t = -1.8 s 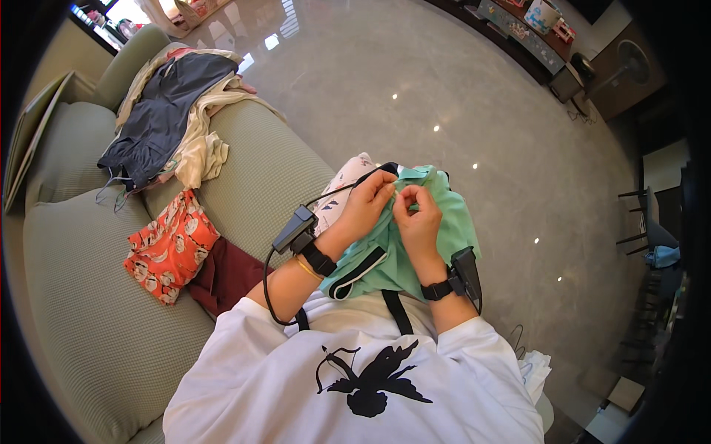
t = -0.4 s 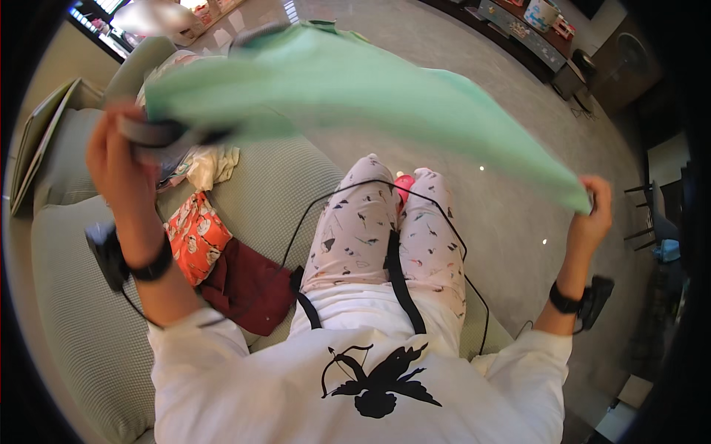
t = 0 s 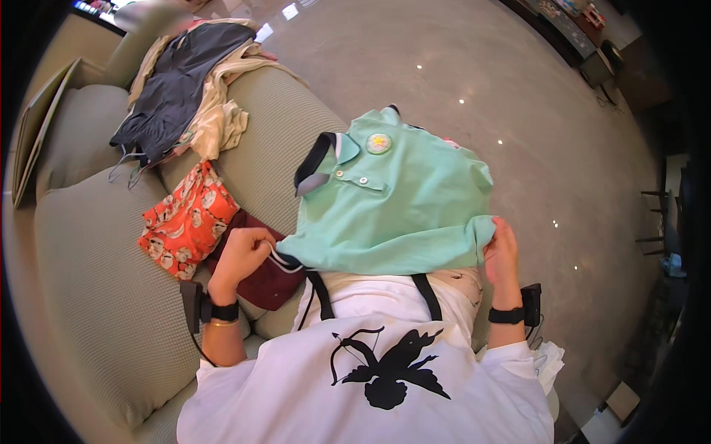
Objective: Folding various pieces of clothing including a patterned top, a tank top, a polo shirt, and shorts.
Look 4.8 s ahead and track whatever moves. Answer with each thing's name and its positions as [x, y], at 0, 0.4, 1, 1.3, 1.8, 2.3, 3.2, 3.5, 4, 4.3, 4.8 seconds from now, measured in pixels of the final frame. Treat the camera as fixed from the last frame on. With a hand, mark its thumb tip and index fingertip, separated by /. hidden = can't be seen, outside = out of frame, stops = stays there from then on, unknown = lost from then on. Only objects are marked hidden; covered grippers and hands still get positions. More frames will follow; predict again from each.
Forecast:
mint green polo shirt: [394, 200] [394, 186] [411, 193] [407, 195] [407, 196] [405, 194] [406, 196] [405, 188] [390, 106] [421, 153] [388, 181]
left hand: [262, 241]/[269, 244] [257, 209]/[254, 210] [327, 188]/[321, 175] [323, 191]/[327, 185] [308, 170]/[303, 172] [337, 243]/[339, 219] [342, 233]/[337, 225] [317, 221]/[330, 201] [89, 82]/[58, 74] outside [341, 247]/[335, 216]
right hand: [508, 221]/[499, 216] [482, 201]/[494, 176] [511, 237]/[508, 242] [502, 241]/[498, 246] [509, 241]/[504, 241] [505, 264]/[510, 238] [510, 256]/[510, 240] [528, 239]/[528, 228] unknown

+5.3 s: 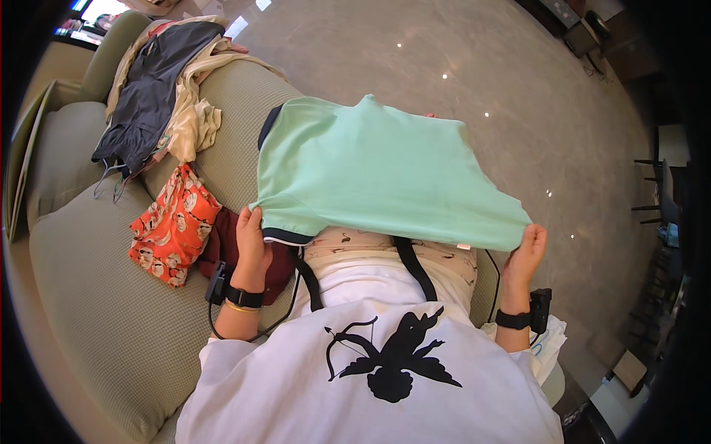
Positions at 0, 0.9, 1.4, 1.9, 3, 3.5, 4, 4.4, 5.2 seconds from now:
mint green polo shirt: [380, 172] [373, 164] [372, 175] [376, 178] [377, 186] [383, 148] [386, 148] [381, 162] [380, 149]
left hand: [262, 206]/[267, 203] [280, 204]/[272, 183] [287, 220]/[279, 212] [279, 219]/[266, 197] [285, 255]/[301, 237] [267, 113]/[307, 125] [262, 140]/[274, 137] [287, 167]/[287, 162] [284, 142]/[281, 151]
right hand: [523, 227]/[522, 227] [481, 254]/[482, 237] [496, 198]/[488, 201] [485, 188]/[486, 189] [477, 271]/[486, 259] [496, 175]/[478, 181] [518, 181]/[510, 178] [488, 188]/[488, 182] [513, 186]/[503, 184]

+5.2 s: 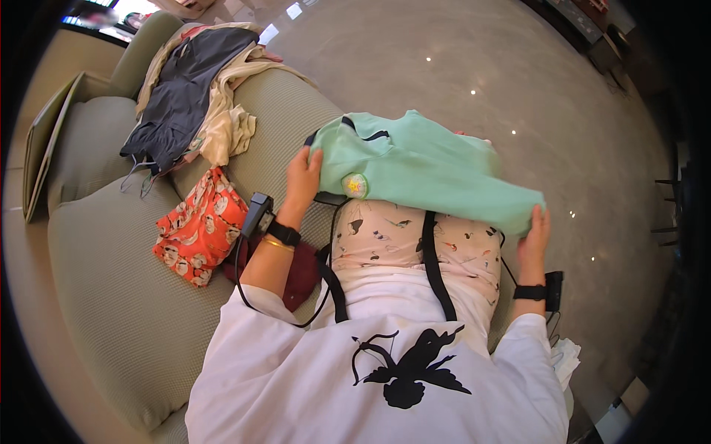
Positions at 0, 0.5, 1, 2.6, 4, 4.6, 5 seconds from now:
mint green polo shirt: [413, 166] [409, 179] [408, 168] [415, 190] [402, 175] [404, 177] [421, 181]
left hand: [319, 154]/[315, 162] [316, 175]/[309, 170] [356, 161]/[350, 140] [371, 177]/[370, 152] [447, 188]/[450, 165] [428, 203]/[436, 150] [489, 242]/[505, 205]
right hand: [540, 209]/[530, 205] [522, 229]/[527, 227] [413, 188]/[419, 178] [516, 219]/[505, 222] [486, 193]/[493, 185] [489, 191]/[483, 158] [552, 198]/[527, 185]

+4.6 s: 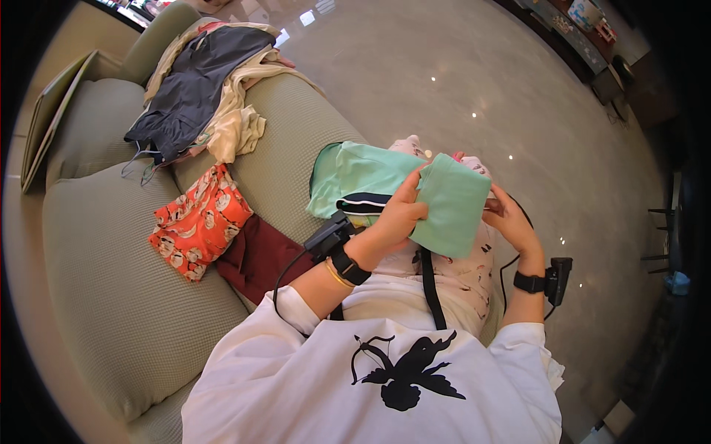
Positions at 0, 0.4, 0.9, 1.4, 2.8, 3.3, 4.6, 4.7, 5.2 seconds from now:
mint green polo shirt: [405, 191] [420, 197] [413, 200] [422, 204] [423, 200] [395, 190] [374, 182] [374, 179] [371, 171]
left hand: [427, 217]/[439, 168] [482, 257]/[499, 224] [382, 191]/[388, 177] [368, 188]/[359, 158] [468, 262]/[471, 219] [452, 270]/[449, 251] [369, 198]/[385, 190] [367, 194]/[381, 187] [376, 186]/[358, 159]
right hand: [485, 210]/[481, 179] [544, 221]/[521, 208] [508, 206]/[513, 191] [477, 246]/[490, 228] [522, 226]/[530, 218] [476, 209]/[481, 200] [408, 186]/[412, 163] [412, 180]/[419, 160] [378, 183]/[371, 159]

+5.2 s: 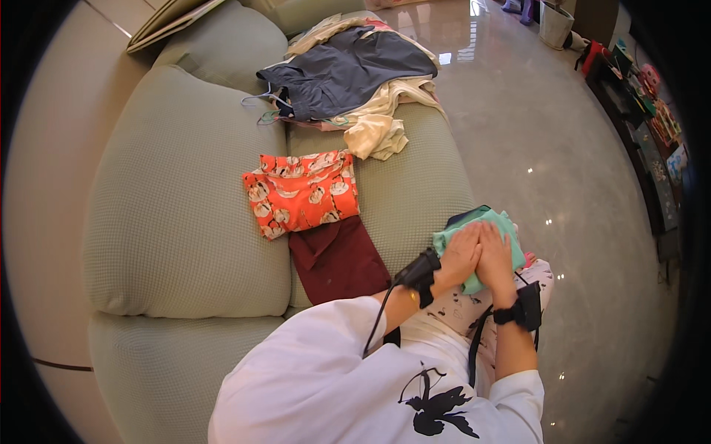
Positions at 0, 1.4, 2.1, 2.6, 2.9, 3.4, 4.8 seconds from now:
mint green polo shirt: [480, 235] [410, 207] [390, 185] [397, 185] stops
dark gray shorts: [342, 71] [342, 71] [342, 71] [342, 71] [342, 71] [342, 71] [473, 121]
light blue hanger: [268, 97] [268, 97] [268, 97] [268, 97] [268, 97] [268, 97] [555, 101]
left hand: [475, 249]/[472, 219] [367, 213]/[367, 215] [376, 189]/[357, 184] [401, 187]/[389, 164] [402, 186]/[390, 164] [364, 159]/[345, 142] [537, 255]/[555, 235]
right hand: [477, 248]/[481, 225] [445, 203]/[448, 199] [416, 192]/[428, 176] [400, 218]/[406, 189] [404, 243]/[410, 208] [416, 263]/[419, 245] [550, 81]/[549, 62]

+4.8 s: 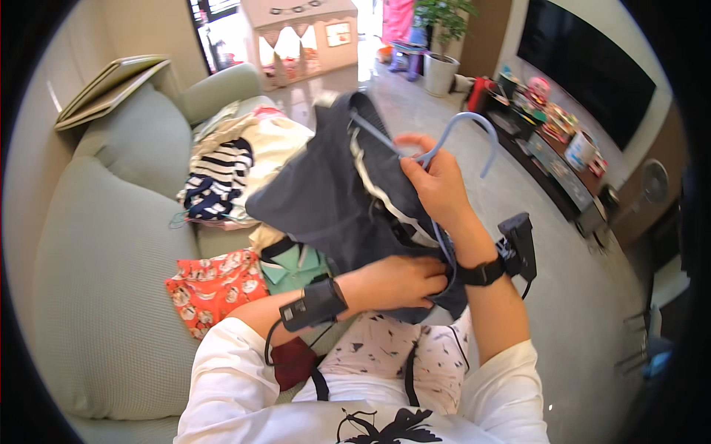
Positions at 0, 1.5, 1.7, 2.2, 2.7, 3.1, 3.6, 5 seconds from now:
dark gray shorts: [350, 205] [487, 332] [492, 334] [504, 255] [546, 200] [547, 191] [558, 214] [444, 312]
light blue hanger: [422, 166] hidden outside hidden hidden hidden hidden hidden
left hand: [424, 301]/[434, 281] [541, 294]/[535, 290] [543, 292]/[534, 285] [522, 171]/[519, 168] [485, 92]/[505, 60] [503, 63]/[509, 26] [598, 161]/[581, 109] [396, 325]/[394, 310]

